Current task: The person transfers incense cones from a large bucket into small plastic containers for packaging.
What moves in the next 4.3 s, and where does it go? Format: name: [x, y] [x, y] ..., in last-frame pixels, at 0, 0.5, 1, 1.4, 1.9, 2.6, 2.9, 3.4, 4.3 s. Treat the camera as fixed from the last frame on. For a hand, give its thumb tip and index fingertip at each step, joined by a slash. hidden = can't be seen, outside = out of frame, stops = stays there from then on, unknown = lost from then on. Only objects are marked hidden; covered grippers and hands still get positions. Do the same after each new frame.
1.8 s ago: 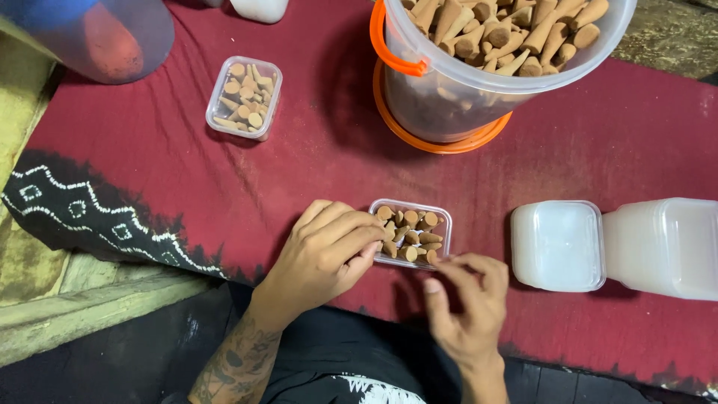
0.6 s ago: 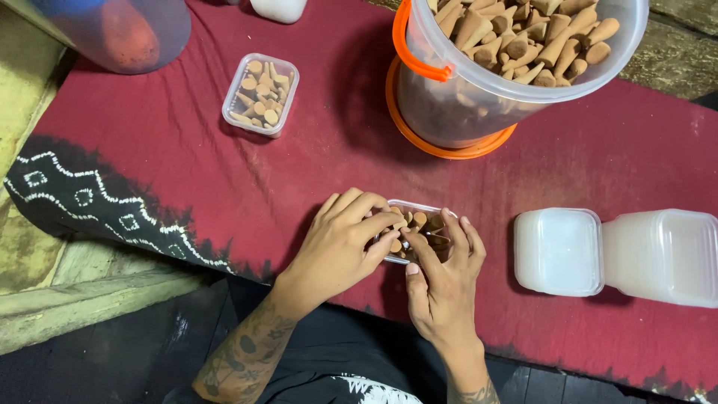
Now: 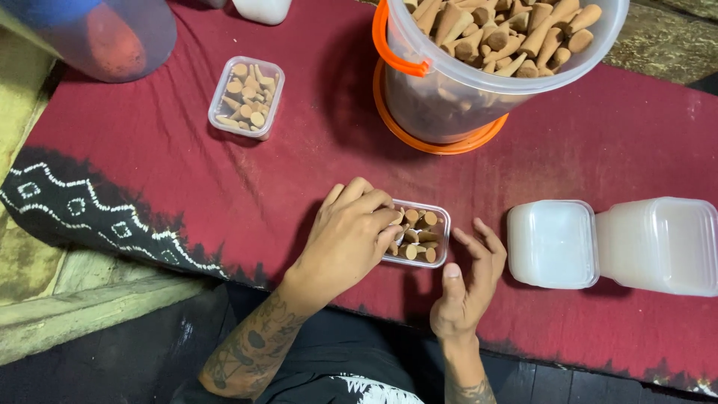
left hand: [401, 226]/[393, 222] [400, 236]/[403, 217] [395, 270]/[387, 192] [395, 272]/[399, 207] [396, 271]/[403, 225] [397, 273]/[406, 220] [397, 271]/[406, 214] stops
right hand: [455, 267]/[458, 233] [463, 258]/[460, 231] [446, 248]/[450, 224] [424, 255]/[428, 225] [423, 259]/[422, 229] [420, 256]/[418, 232] [418, 256]/[420, 229] [421, 252]/[424, 227] [414, 255]/[423, 227]

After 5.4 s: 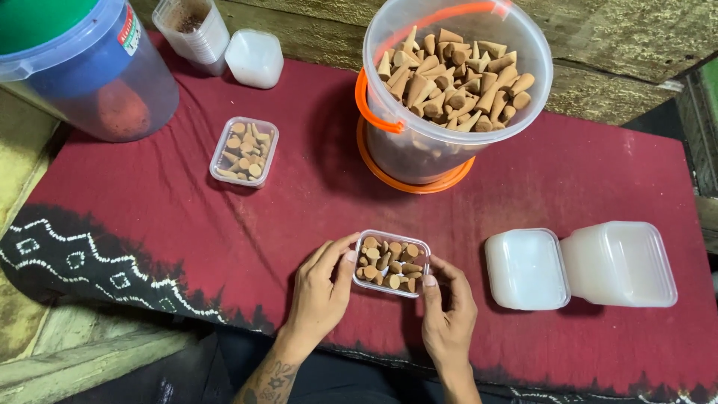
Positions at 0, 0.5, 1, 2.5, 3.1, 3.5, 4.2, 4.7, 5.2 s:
clear bucket of incense cones with orange handle: [449, 90] [449, 90] [448, 79] [476, 157] [482, 156] [484, 156] [489, 145] [454, 97] [455, 98]
brown incense cone: hidden hidden hidden hidden hidden hidden [463, 208] [438, 255] [430, 252]
left hand: [349, 255]/[357, 235] [357, 261]/[364, 240] [442, 175]/[445, 122] [413, 247]/[406, 245] [418, 243]/[410, 248] [415, 233]/[410, 240] [421, 230]/[419, 229] [439, 190]/[441, 137] [429, 218]/[426, 191]
right hand: [431, 277]/[433, 260] [429, 278]/[437, 251] [430, 276]/[436, 255] [531, 171]/[532, 158] [468, 187]/[497, 172] [457, 224]/[488, 197] [479, 204]/[486, 205] [463, 256]/[460, 253] [455, 250]/[449, 249]

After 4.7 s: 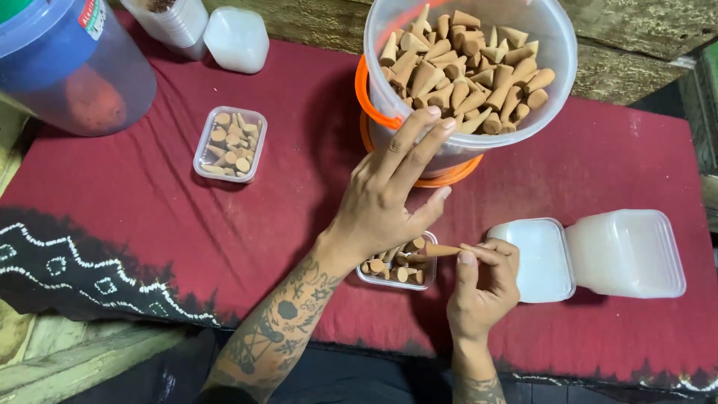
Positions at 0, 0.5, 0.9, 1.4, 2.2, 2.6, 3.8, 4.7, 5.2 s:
brown incense cone: [442, 250] [433, 247] [427, 256] [425, 254] [408, 257] hidden hidden hidden hidden
left hand: [444, 184]/[447, 127] [434, 215]/[431, 186] [426, 275]/[416, 257] [419, 264]/[411, 254] [396, 260]/[400, 256] [399, 260]/[403, 255] [382, 275]/[398, 253] [377, 263]/[370, 267] [368, 263]/[380, 262]
right hand: [469, 251]/[465, 247] [460, 245]/[454, 243] [452, 251]/[447, 246] [449, 250]/[442, 245] [408, 256]/[434, 223] [408, 254]/[431, 222] [424, 249]/[433, 223] [421, 249]/[430, 224] [388, 264]/[383, 244]

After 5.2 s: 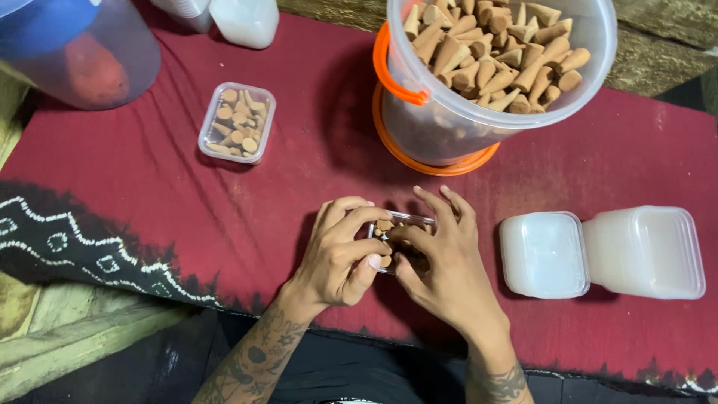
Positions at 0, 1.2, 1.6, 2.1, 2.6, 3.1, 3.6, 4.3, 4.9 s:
left hand: [378, 257]/[388, 255] [369, 258]/[385, 242] [391, 272]/[402, 252] [390, 269]/[410, 253] [385, 258]/[399, 242] [390, 272]/[401, 245] [396, 281]/[403, 254] [392, 245]/[383, 241] [376, 221]/[361, 230]
right hand: [397, 257]/[392, 236] [455, 243]/[452, 232] [425, 257]/[426, 247] [414, 261]/[409, 239] [411, 252]/[417, 238] [449, 245]/[448, 232] [417, 248]/[437, 224] [459, 248]/[458, 250] [472, 244]/[478, 254]

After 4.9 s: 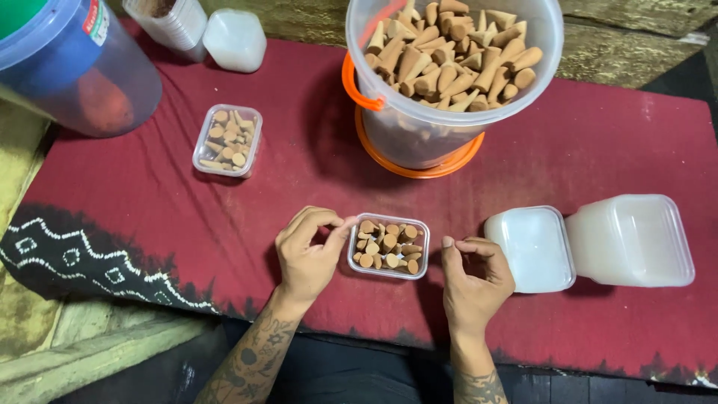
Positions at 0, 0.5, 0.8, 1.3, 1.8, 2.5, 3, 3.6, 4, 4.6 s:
clear bucket of incense cones with orange handle: [447, 70] [447, 58] [453, 66] [460, 103] [462, 103] [460, 100] [462, 100] [459, 72] stops
brown incense cone: hidden hidden hidden hidden hidden hidden hidden [431, 255] [415, 246] hidden
left hand: [354, 218]/[340, 227] [444, 150]/[437, 96] [415, 174]/[424, 144] [403, 198]/[395, 207] [399, 210]/[403, 210] [364, 227]/[406, 196] [366, 229]/[405, 202] [377, 182]/[416, 127] [381, 178]/[415, 122] [382, 172]/[415, 120]
right hand: [451, 238]/[457, 247] [480, 246]/[452, 268] [459, 236]/[467, 231] [463, 184]/[477, 168] [444, 178]/[448, 162] [404, 191]/[440, 213] [409, 192]/[416, 189] [440, 273]/[448, 261] [425, 257]/[433, 245] [433, 254]/[426, 240]

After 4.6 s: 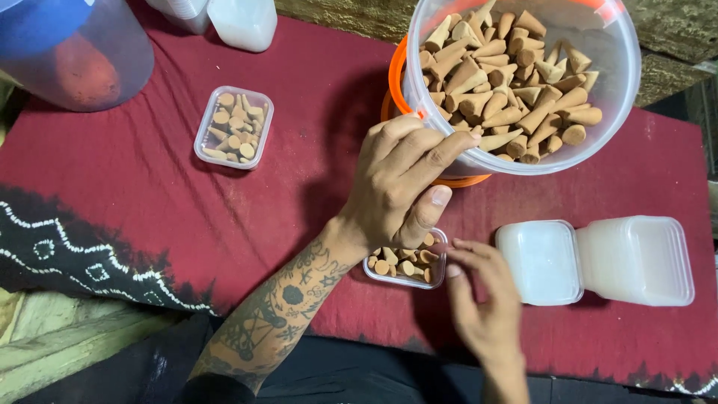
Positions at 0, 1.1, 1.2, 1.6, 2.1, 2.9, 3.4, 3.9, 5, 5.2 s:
small clear plastic container of incense cones: [405, 257] [405, 257] [405, 257] [403, 253] [407, 254] [405, 258] [394, 257] [394, 254] [389, 264] [386, 258]
clear plastic lid: [545, 261] [554, 265] [553, 265] [540, 259] [442, 277] [408, 256] [397, 257] [394, 254] [389, 264] [387, 259]
left hand: [440, 192]/[472, 135] [374, 235]/[382, 213] [360, 239]/[366, 224] [374, 251]/[380, 233] [376, 268]/[378, 222] [391, 272]/[385, 214] [373, 241]/[370, 226] [388, 274]/[377, 208] [370, 248]/[375, 218] [361, 245]/[374, 223]
right hand: [456, 267]/[448, 252] [538, 287]/[565, 285] [539, 284]/[576, 275] [537, 285]/[564, 275] [483, 268]/[491, 246] [444, 252]/[444, 232] [436, 254]/[434, 241] [424, 263]/[427, 234] [416, 252]/[410, 239] [411, 245]/[405, 231]

